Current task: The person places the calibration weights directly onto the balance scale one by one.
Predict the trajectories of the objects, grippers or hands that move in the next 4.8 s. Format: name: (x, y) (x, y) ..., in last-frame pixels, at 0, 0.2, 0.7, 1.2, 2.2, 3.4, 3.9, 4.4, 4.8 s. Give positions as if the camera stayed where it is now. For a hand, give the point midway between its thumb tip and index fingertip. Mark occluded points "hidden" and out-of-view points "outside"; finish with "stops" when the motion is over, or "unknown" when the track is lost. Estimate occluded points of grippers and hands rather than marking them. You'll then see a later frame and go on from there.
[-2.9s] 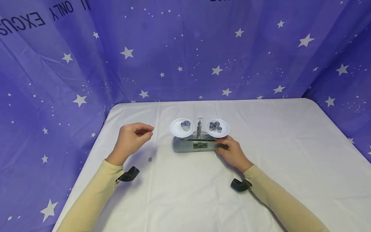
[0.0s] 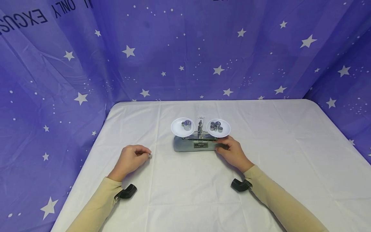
small silver calibration weight: (150, 156) (148, 155) (146, 151) (147, 150) (175, 125) (183, 127) (183, 128) (182, 129) (181, 131)
left hand: (147, 155) (145, 153) (143, 150) (145, 149) (171, 125) (180, 126) (180, 127) (178, 126) (177, 125)

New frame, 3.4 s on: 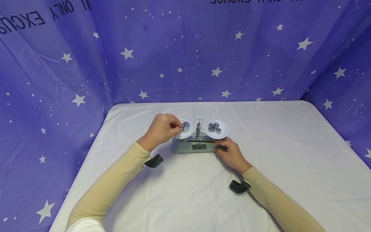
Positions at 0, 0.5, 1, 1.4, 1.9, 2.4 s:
left hand: (178, 127) (178, 128) (177, 128) (175, 127) (172, 128) (165, 129)

